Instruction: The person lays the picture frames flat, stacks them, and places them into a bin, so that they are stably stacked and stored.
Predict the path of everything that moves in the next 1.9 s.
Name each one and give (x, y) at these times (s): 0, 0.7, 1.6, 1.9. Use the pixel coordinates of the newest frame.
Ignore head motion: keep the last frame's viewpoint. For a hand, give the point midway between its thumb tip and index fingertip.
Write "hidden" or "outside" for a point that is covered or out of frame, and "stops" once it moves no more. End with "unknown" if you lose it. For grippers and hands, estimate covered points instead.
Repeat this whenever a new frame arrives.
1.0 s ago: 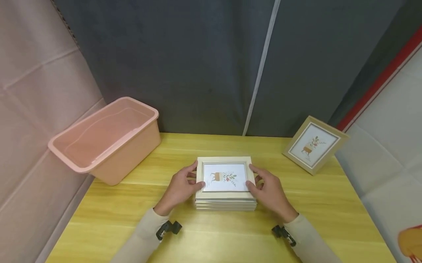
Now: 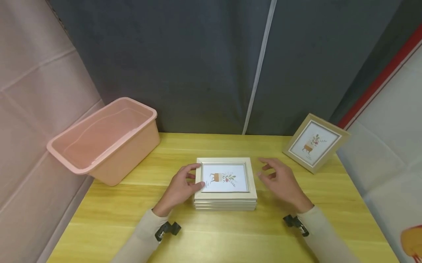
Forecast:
right hand: (258, 167) (301, 142) (334, 134) (331, 136)

